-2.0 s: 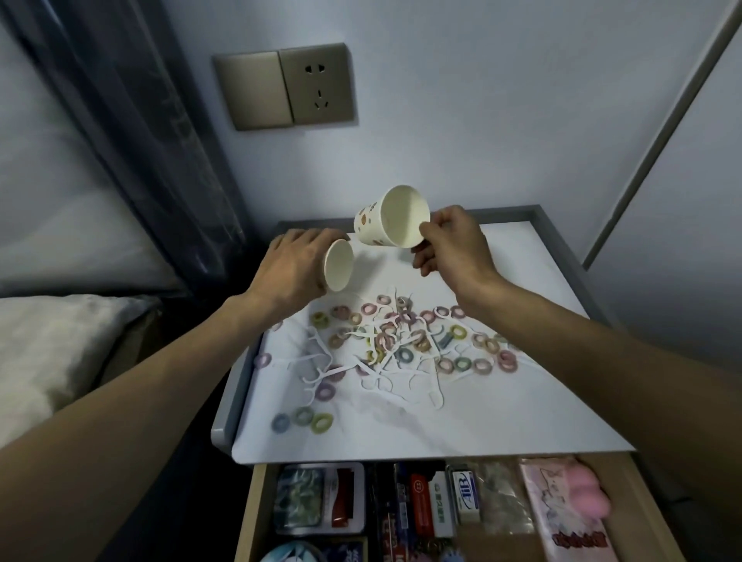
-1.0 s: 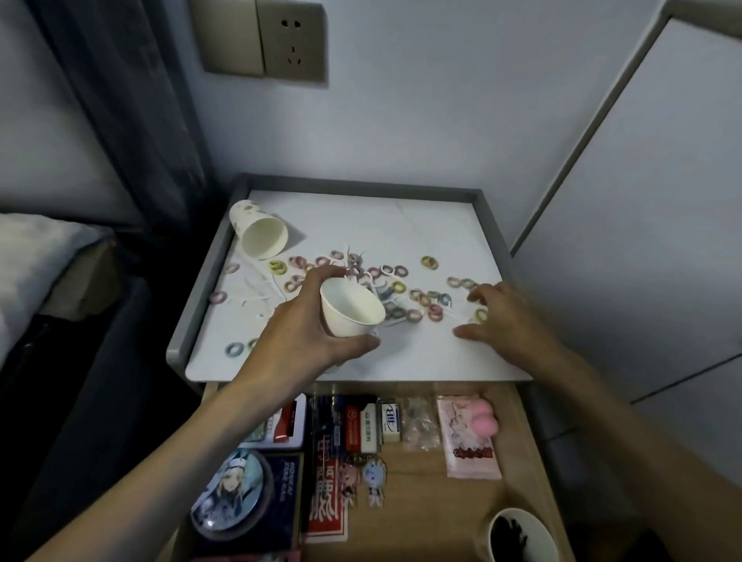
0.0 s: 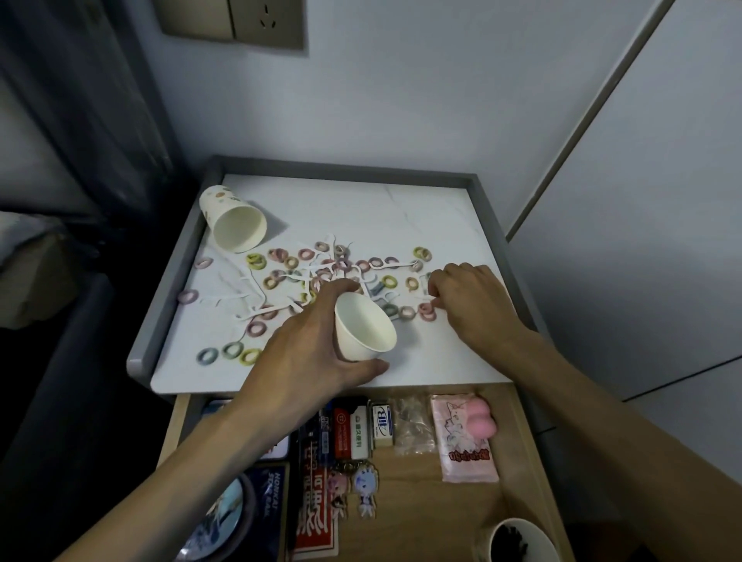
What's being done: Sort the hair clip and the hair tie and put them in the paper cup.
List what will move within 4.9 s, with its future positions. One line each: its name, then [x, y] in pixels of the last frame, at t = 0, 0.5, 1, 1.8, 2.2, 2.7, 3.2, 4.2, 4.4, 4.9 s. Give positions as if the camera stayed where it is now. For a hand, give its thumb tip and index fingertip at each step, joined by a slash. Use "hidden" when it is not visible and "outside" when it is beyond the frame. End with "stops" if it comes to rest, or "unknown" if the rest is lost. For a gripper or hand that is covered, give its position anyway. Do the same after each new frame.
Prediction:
white patterned paper cup: [363, 327] [359, 324] [361, 323] [372, 341] [371, 329] [361, 322] [362, 320] [357, 313] [345, 302] [319, 288]
white floss pick: [427, 285] [452, 262] [370, 311] [376, 335] [375, 337] [365, 330] [364, 327] [360, 318] hidden hidden
bunch of white floss picks: hidden hidden hidden hidden hidden hidden [438, 284] [430, 283] [418, 292] [382, 318]
left hand: [390, 368]/[362, 286] [385, 367]/[359, 285] [388, 363]/[361, 285] [398, 373]/[375, 290] [392, 370]/[367, 288] [385, 362]/[358, 282] [385, 361]/[358, 280] [384, 352]/[352, 272] [372, 337]/[334, 264] [354, 314]/[308, 253]
right hand: [446, 296]/[437, 292] [456, 240]/[447, 240] [388, 306]/[379, 304] [369, 330]/[360, 318] [394, 290]/[384, 279] [452, 286]/[472, 262] [448, 282]/[451, 279] [448, 289]/[447, 289] [461, 284]/[455, 278] [393, 325]/[386, 313]

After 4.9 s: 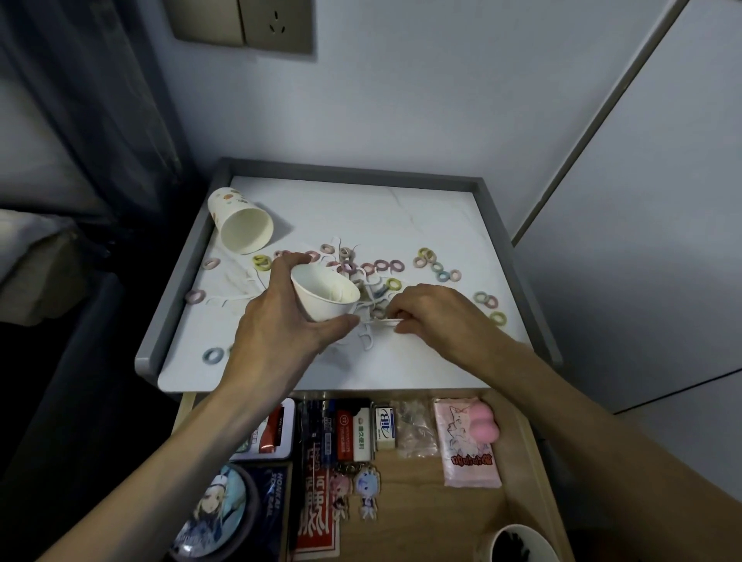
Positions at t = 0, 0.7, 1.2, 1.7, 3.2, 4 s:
white patterned paper cup: [323, 291] [325, 294] [332, 297] [332, 297] [355, 312] [304, 267]
bunch of white floss picks: [386, 321] [391, 297] [387, 310] [393, 308] [359, 314] hidden
left hand: [358, 317]/[313, 256] [362, 322]/[317, 258] [365, 326]/[322, 260] [364, 325]/[322, 260] [384, 349]/[350, 271] [342, 300]/[292, 225]
right hand: [397, 328]/[390, 316] [403, 306]/[405, 301] [394, 317]/[392, 302] [393, 317]/[394, 295] [380, 278]/[370, 276] [419, 276]/[423, 268]

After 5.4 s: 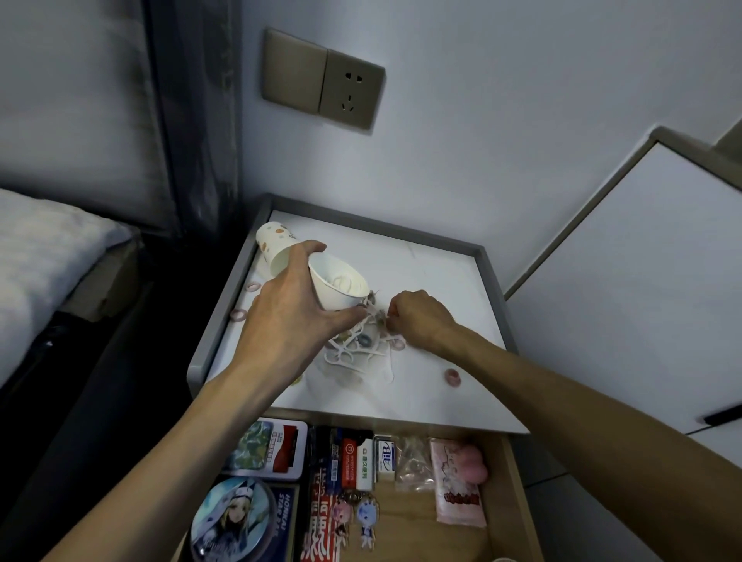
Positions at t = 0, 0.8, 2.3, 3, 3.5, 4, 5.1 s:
white patterned paper cup: [337, 282] [337, 280] [343, 282] [355, 292] [343, 285] [345, 287] [350, 291]
white floss pick: hidden [411, 300] [412, 287] [358, 291] hidden hidden hidden
left hand: [368, 312]/[325, 246] [367, 311]/[324, 244] [377, 313]/[332, 244] [381, 321]/[344, 254] [374, 318]/[333, 245] [376, 319]/[336, 246] [378, 323]/[340, 250]
right hand: [388, 323]/[398, 327] [428, 290]/[410, 292] [433, 289]/[426, 297] [372, 256]/[363, 259] [403, 337]/[405, 340] [389, 360]/[372, 342] [402, 357]/[400, 350]

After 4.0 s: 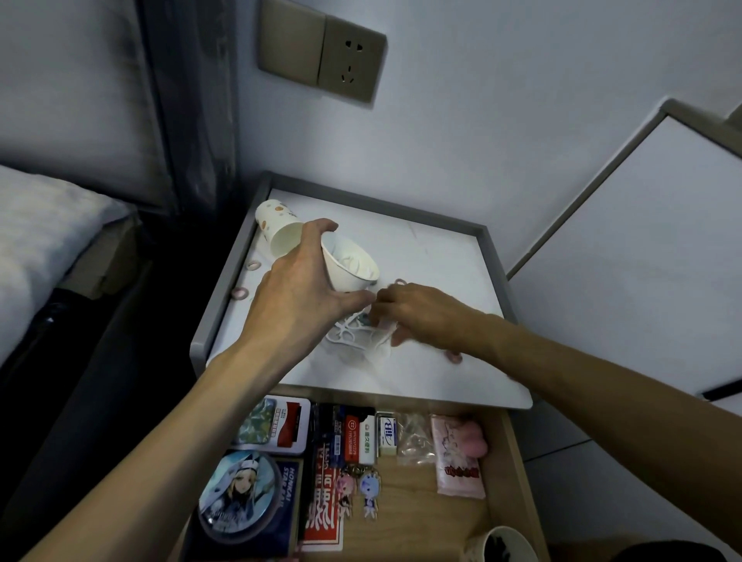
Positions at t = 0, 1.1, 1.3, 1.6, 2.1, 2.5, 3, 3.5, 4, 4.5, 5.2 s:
white patterned paper cup: [348, 262] [353, 266] [352, 267] [354, 270] [364, 298] [319, 253] [308, 249] [313, 251] [316, 252] stops
bunch of white floss picks: [381, 335] [386, 334] [394, 327] [410, 292] [366, 279] [331, 260] hidden hidden hidden hidden hidden
bunch of white floss picks: hidden hidden hidden hidden hidden hidden [347, 304] [364, 306] [376, 309] [371, 309] [388, 290]
left hand: [379, 295]/[338, 221] [381, 298]/[342, 225] [380, 298]/[340, 226] [380, 302]/[343, 232] [383, 319]/[360, 258] [347, 286]/[307, 216] [336, 280]/[293, 211] [342, 281]/[298, 209] [347, 282]/[301, 208] stops
right hand: [391, 338]/[374, 321] [404, 336]/[402, 328] [413, 328]/[406, 320] [422, 291]/[422, 293] [368, 281]/[361, 281] [357, 270]/[351, 261] [355, 315]/[352, 300] [369, 321]/[367, 297] [398, 300]/[392, 295] [369, 319]/[376, 298] [373, 316]/[383, 310]

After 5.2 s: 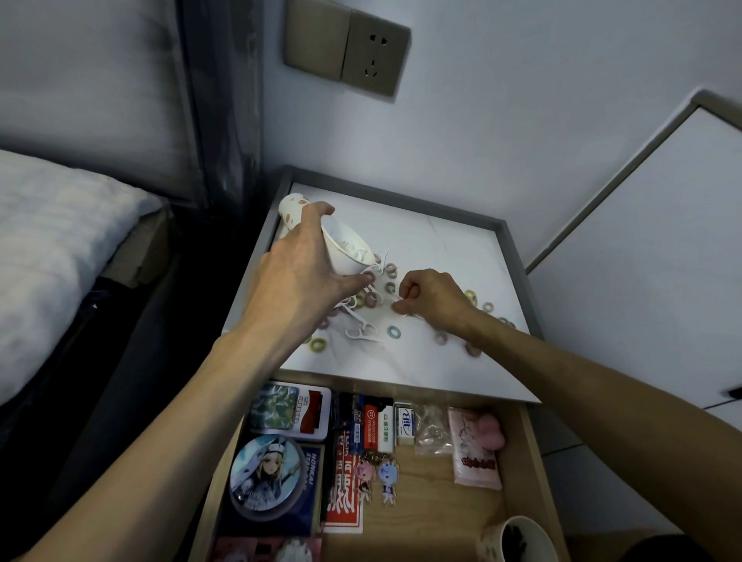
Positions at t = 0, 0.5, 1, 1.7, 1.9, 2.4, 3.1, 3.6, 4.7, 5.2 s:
white patterned paper cup: [347, 247] [354, 254] [367, 273] [367, 274] [365, 271] [325, 236] [320, 236] [318, 237] [322, 238] [327, 243]
bunch of white floss picks: [409, 283] [422, 269] [395, 284] [387, 279] [373, 256] [336, 236] hidden hidden hidden hidden
bunch of white floss picks: hidden hidden hidden hidden hidden hidden [360, 283] [360, 283] [387, 268] [413, 259]
left hand: [377, 273]/[334, 205] [377, 288]/[345, 218] [382, 305]/[363, 231] [392, 300]/[357, 216] [389, 298]/[352, 213] [356, 265]/[308, 204] [349, 261]/[302, 204] [349, 262]/[299, 204] [352, 264]/[304, 203] [356, 267]/[310, 207]
right hand: [394, 308]/[403, 303] [414, 259]/[425, 263] [394, 285]/[394, 286] [367, 265]/[365, 260] [372, 260]/[360, 248] [406, 290]/[400, 283] [415, 300]/[414, 290] [412, 303]/[413, 303] [396, 278]/[404, 287] [414, 254]/[409, 258]

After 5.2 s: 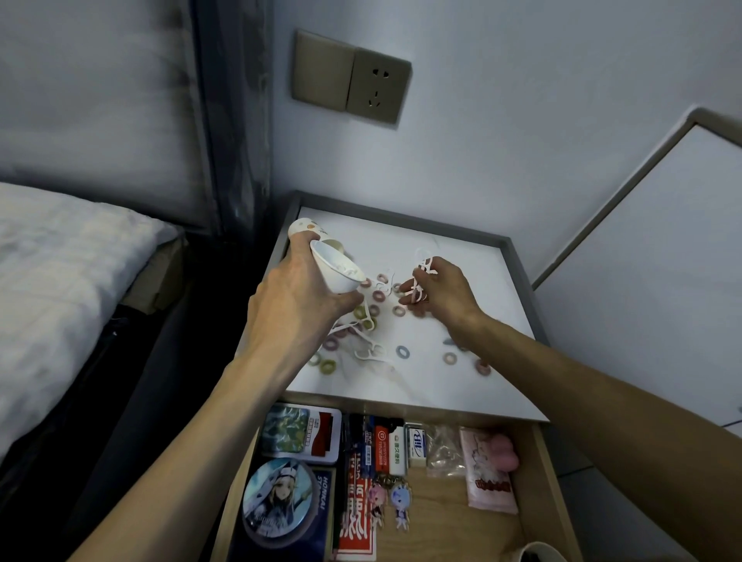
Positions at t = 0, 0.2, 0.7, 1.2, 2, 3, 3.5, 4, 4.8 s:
white patterned paper cup: [336, 268] [338, 268] [339, 268] [353, 285] [324, 256] [334, 259] [337, 262] [335, 270] [325, 271]
bunch of white floss picks: [420, 282] [416, 287] [423, 291] [395, 279] [328, 251] hidden hidden hidden hidden
white floss pick: [384, 285] [384, 285] [384, 285] [385, 285] [387, 285] [386, 273] [397, 288] [386, 235] hidden
left hand: [364, 290]/[319, 233] [364, 292]/[318, 235] [364, 293]/[321, 238] [382, 309]/[348, 248] [354, 280]/[312, 226] [365, 286]/[320, 230] [366, 287]/[323, 230] [360, 295]/[324, 241] [358, 292]/[319, 237]
right hand: [420, 274]/[415, 278] [417, 280]/[415, 290] [421, 283]/[418, 297] [353, 277]/[356, 281] [388, 276]/[402, 271] [381, 279]/[390, 279] [402, 296]/[404, 290] [397, 238]/[395, 244] [321, 266]/[312, 256]

